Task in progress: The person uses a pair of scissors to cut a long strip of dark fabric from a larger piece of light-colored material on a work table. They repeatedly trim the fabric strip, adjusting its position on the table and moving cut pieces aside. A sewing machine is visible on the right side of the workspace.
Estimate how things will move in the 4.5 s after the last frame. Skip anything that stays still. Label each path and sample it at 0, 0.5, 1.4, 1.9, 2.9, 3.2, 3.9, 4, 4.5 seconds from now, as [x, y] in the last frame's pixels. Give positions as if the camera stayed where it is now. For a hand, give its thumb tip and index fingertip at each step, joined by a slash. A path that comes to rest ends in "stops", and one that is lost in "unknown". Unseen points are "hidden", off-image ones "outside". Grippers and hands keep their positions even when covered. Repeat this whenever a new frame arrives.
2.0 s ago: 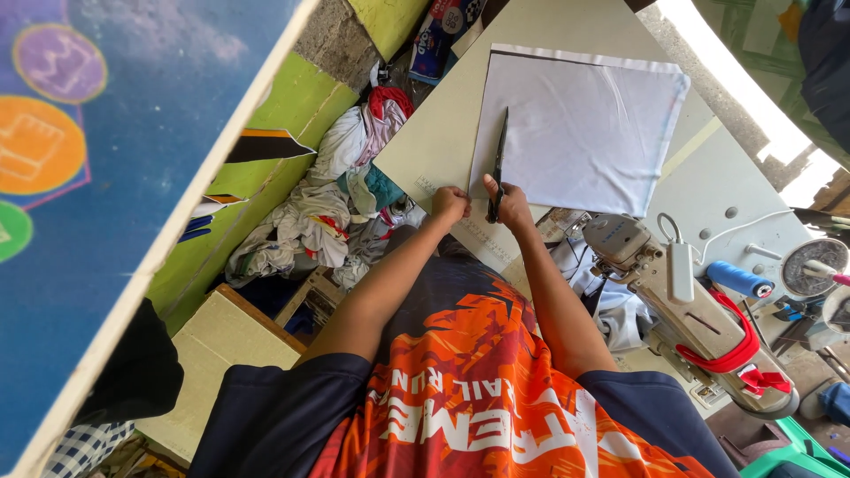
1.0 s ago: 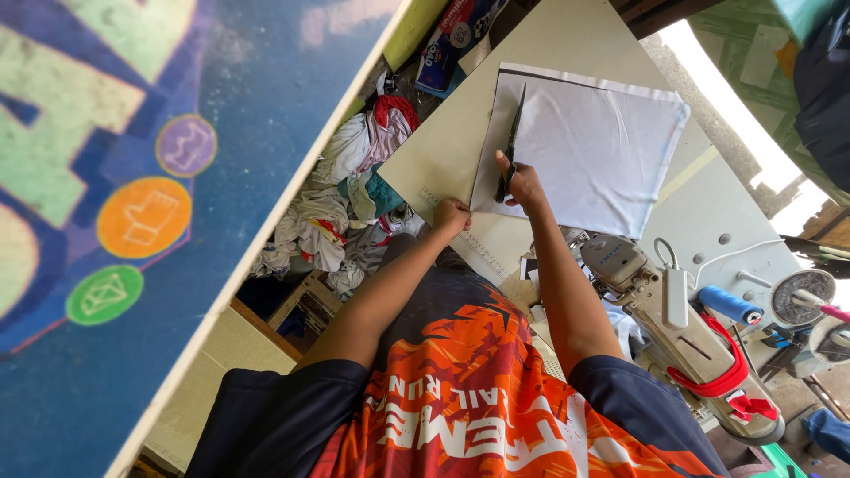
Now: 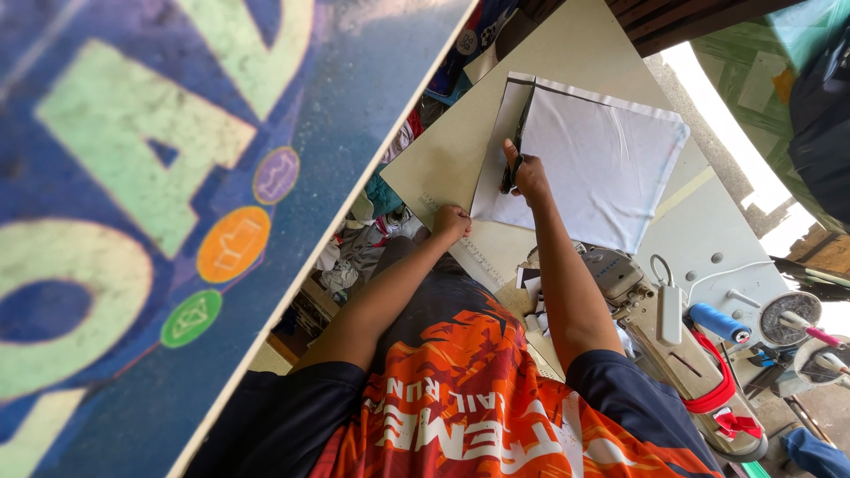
black scissors: [517, 143] [520, 147] [513, 279] [516, 268] [519, 249] [523, 241] [532, 216] [533, 214] [540, 198]
large white fabric piece: [580, 159] [591, 167] [604, 182] [608, 184] [608, 177] [609, 175] stops
white and dark fabric strip: hidden [502, 157] [526, 178] stops
left hand: [468, 221]/[473, 221] [468, 219]/[467, 216] [498, 217]/[494, 226] [499, 222]/[499, 224] stops
right hand: [501, 137]/[505, 170] [511, 146]/[505, 180] [506, 284]/[503, 300] [502, 276]/[502, 293] [504, 255]/[505, 277] [506, 249]/[507, 263] [517, 219]/[515, 241] [518, 219]/[517, 241] [524, 200]/[523, 225]

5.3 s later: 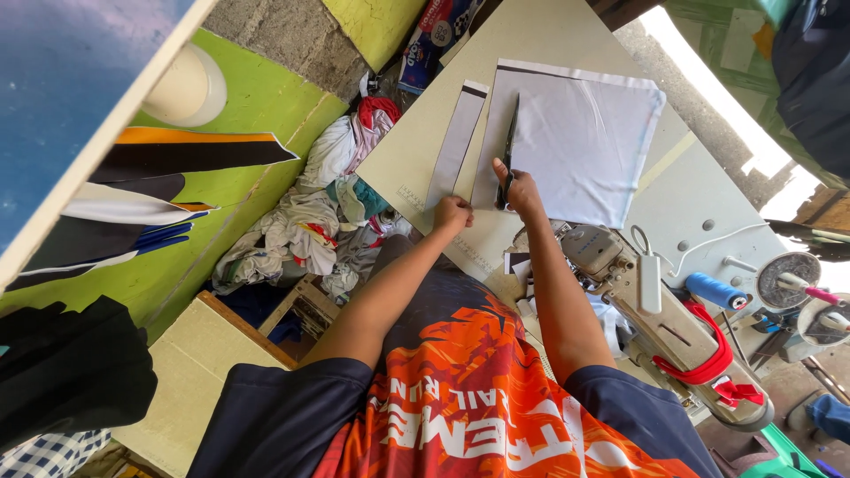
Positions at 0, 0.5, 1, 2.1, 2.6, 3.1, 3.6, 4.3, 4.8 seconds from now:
black scissors: [509, 157] [511, 138] [511, 130] [522, 245] [509, 249] [506, 284] [488, 261] [485, 257] [488, 244]
large white fabric piece: [568, 142] [565, 140] [563, 140] [592, 171] [592, 171] [592, 171] [565, 175] [559, 175] [556, 172]
white and dark fabric strip: hidden hidden [494, 137] [463, 127] [433, 146] stops
left hand: [470, 209]/[473, 208] [470, 209]/[472, 209] [469, 208]/[473, 210] [462, 197]/[470, 176] [460, 200]/[475, 178] [466, 218]/[480, 197] [477, 210]/[476, 217] stops
right hand: [491, 158]/[497, 187] [494, 138]/[500, 170] [494, 127]/[503, 160] [502, 257]/[511, 275] [490, 261]/[503, 281] [496, 293]/[498, 311] [478, 271]/[476, 281] [474, 265]/[476, 280] [471, 253]/[476, 268]

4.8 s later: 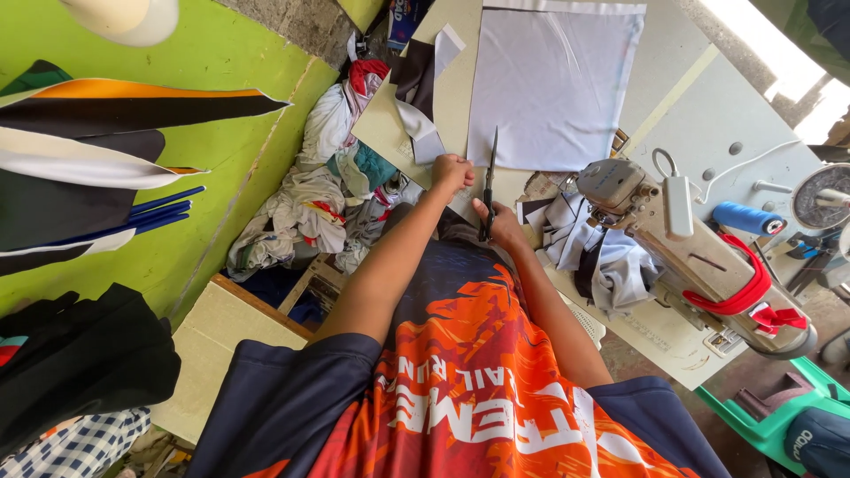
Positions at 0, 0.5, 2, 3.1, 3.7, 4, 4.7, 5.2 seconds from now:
black scissors: [489, 189] [488, 185] [493, 129] [497, 96] [498, 78] [498, 62] [511, 184] [522, 236]
white and dark fabric strip: hidden hidden hidden hidden hidden [484, 85] [460, 72] [459, 65]
left hand: [473, 163]/[472, 167] [472, 162]/[471, 165] [467, 163]/[469, 165] [469, 162]/[468, 162] [467, 161]/[467, 163] [467, 161]/[467, 163] [422, 162]/[420, 163] [484, 158]/[500, 144]
right hand: [471, 199]/[478, 217] [474, 198]/[482, 216] [474, 133]/[485, 162] [481, 103]/[491, 134] [479, 81]/[490, 116] [480, 62]/[494, 101] [497, 201]/[505, 223] [512, 244]/[518, 261]

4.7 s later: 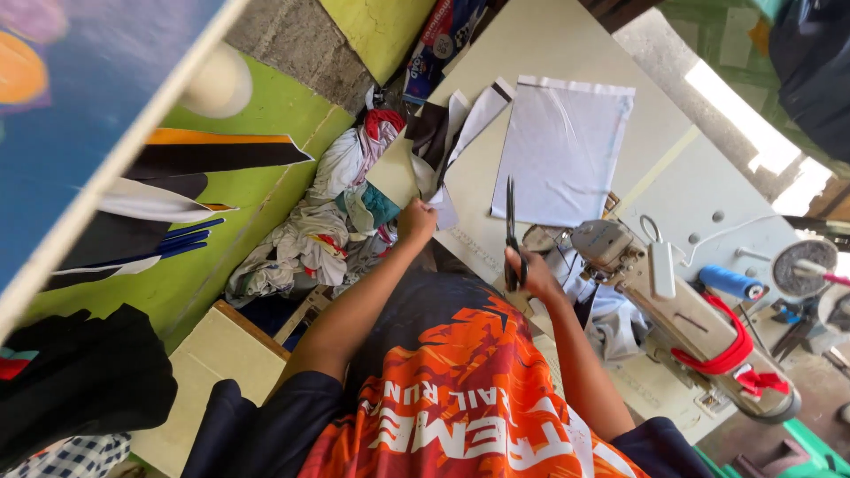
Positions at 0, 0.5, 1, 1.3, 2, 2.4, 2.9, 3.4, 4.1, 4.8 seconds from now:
black scissors: [511, 236] [519, 285] [508, 269] [510, 265] [507, 265] [509, 250] [510, 244] [510, 228] [513, 206] [520, 179]
left hand: [430, 210]/[428, 211] [487, 210]/[502, 199] [490, 218]/[488, 230] [490, 223]/[489, 226] stops
right hand: [498, 251]/[504, 272] [510, 292]/[514, 308] [497, 278]/[498, 294] [496, 276]/[499, 292] [494, 271]/[501, 291] [492, 260]/[497, 274] [496, 253]/[499, 271] [498, 236]/[503, 254] [498, 212]/[505, 236] [502, 183]/[510, 209]

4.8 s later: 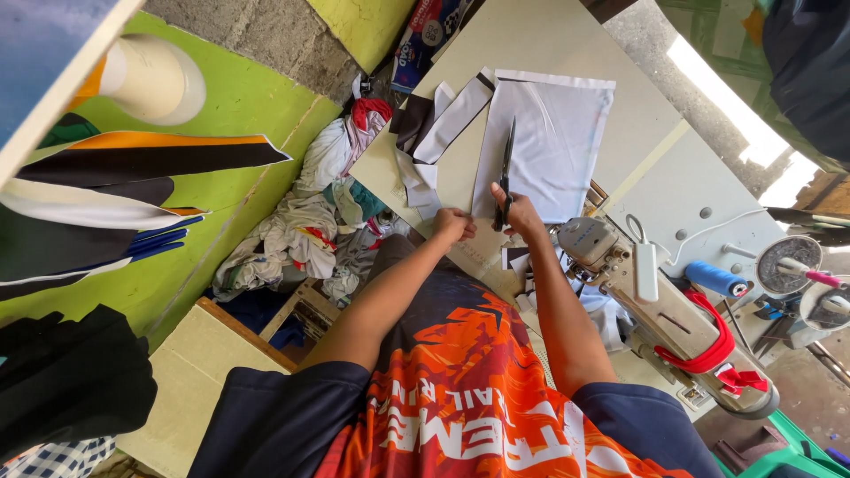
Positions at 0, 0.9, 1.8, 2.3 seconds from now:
black scissors: [505, 178] [508, 147] [511, 142] [490, 277]
white and dark fabric strip: hidden hidden [492, 146] [456, 173]
left hand: [473, 219]/[473, 220] [473, 218]/[471, 220] [471, 215]/[472, 218] [427, 237]/[427, 226]
right hand: [486, 182]/[495, 208] [492, 148]/[498, 178] [502, 139]/[498, 175] [476, 289]/[479, 308]

